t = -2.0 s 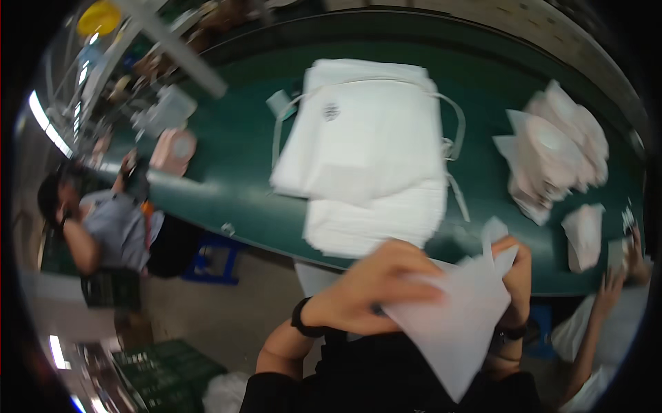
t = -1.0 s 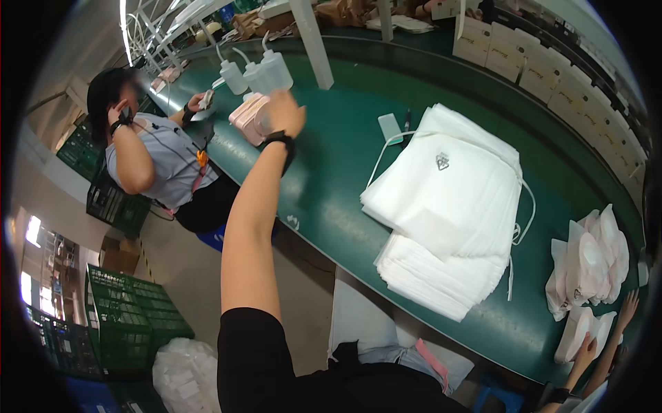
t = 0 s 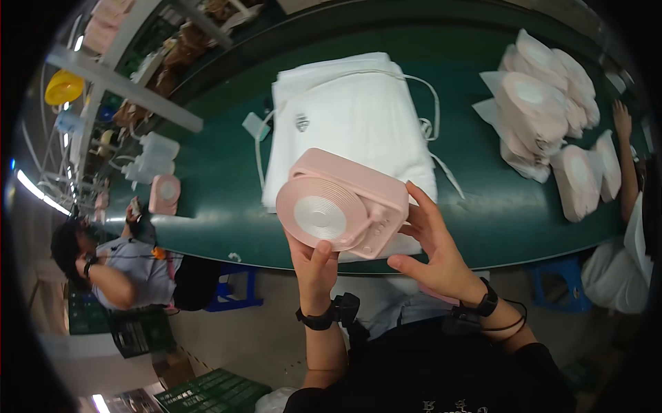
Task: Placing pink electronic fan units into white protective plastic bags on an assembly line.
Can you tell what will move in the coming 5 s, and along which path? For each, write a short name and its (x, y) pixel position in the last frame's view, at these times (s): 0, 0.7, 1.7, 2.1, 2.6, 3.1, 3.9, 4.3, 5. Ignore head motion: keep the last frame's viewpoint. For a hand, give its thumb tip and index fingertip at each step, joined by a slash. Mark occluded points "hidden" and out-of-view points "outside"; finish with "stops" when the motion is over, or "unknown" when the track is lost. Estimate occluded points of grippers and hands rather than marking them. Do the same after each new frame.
pink fan unit: (341, 204) (403, 208) (536, 170) (491, 196) (466, 183) (455, 206) (402, 205) (449, 240) (487, 258)
white protective plastic bag: hidden (363, 146) (343, 151) (352, 162) (387, 195) (391, 180) (392, 209) (409, 236) (498, 245)
left hand: (324, 239)/(293, 205) (374, 255)/(335, 197) (337, 176)/(331, 171) (372, 202)/(366, 193) (373, 200)/(382, 197) (408, 226)/(406, 224) (464, 269)/(463, 263) (396, 258)/(397, 252) (442, 242)/(456, 225)
right hand: (393, 259)/(404, 188) (451, 231)/(441, 192) (541, 221)/(530, 184) (507, 242)/(485, 205) (488, 230)/(471, 191) (483, 243)/(474, 215) (467, 250)/(461, 228) (490, 291)/(495, 245) (552, 193)/(540, 181)

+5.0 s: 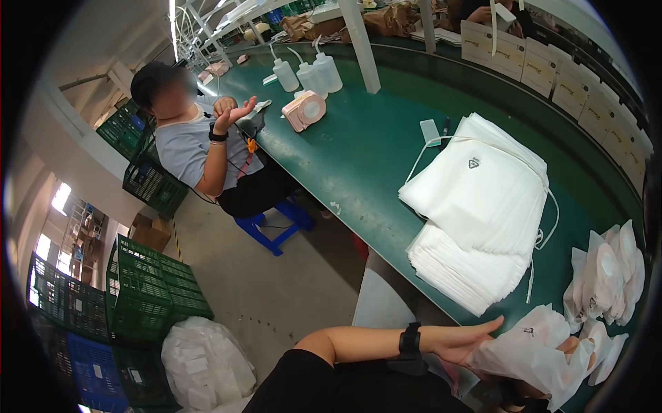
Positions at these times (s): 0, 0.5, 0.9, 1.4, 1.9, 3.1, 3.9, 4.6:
pink fan unit: (512, 354) (487, 352) (535, 344) (579, 362) (581, 350) (578, 354) stops
white protective plastic bag: (522, 351) (489, 353) (538, 344) (579, 362) (581, 350) (577, 354) stops
pink fan unit: (304, 110) (304, 110) (304, 110) (304, 110) (313, 116) (479, 284) (493, 294) (564, 324)
left hand: (502, 320)/(510, 317) (466, 352)/(505, 337) (526, 331)/(549, 299) (380, 110)/(372, 92) (311, 120)/(308, 104) (456, 251)/(453, 235) (490, 309)/(492, 231) (445, 225)/(454, 209)
right hand: (573, 344)/(571, 331) (521, 330)/(522, 311) (542, 359)/(546, 342) (591, 358)/(588, 365) (593, 339)/(599, 329) (508, 312)/(498, 291) (525, 313)/(508, 296) (540, 316)/(545, 314)

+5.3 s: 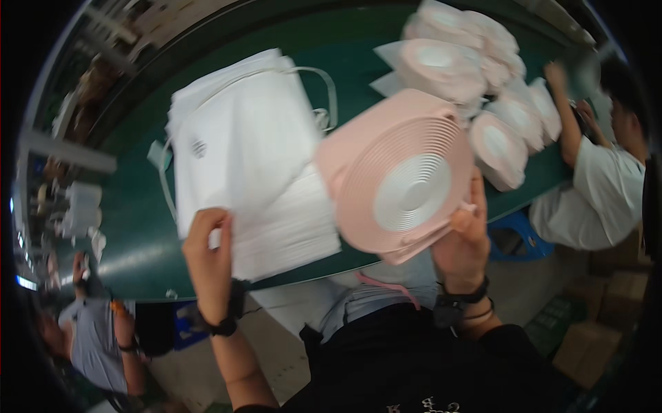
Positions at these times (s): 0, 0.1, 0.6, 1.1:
pink fan unit: (398, 176) (426, 193) (358, 196) (389, 225)
white protective plastic bag: (248, 155) (248, 155) (284, 209) (322, 217)
left hand: (231, 220)/(227, 217) (251, 216)/(248, 214) (269, 208)/(278, 211) (330, 227)/(329, 225)
right hand: (465, 205)/(432, 165) (452, 202)/(422, 178) (404, 193)/(360, 193) (419, 235)/(404, 213)

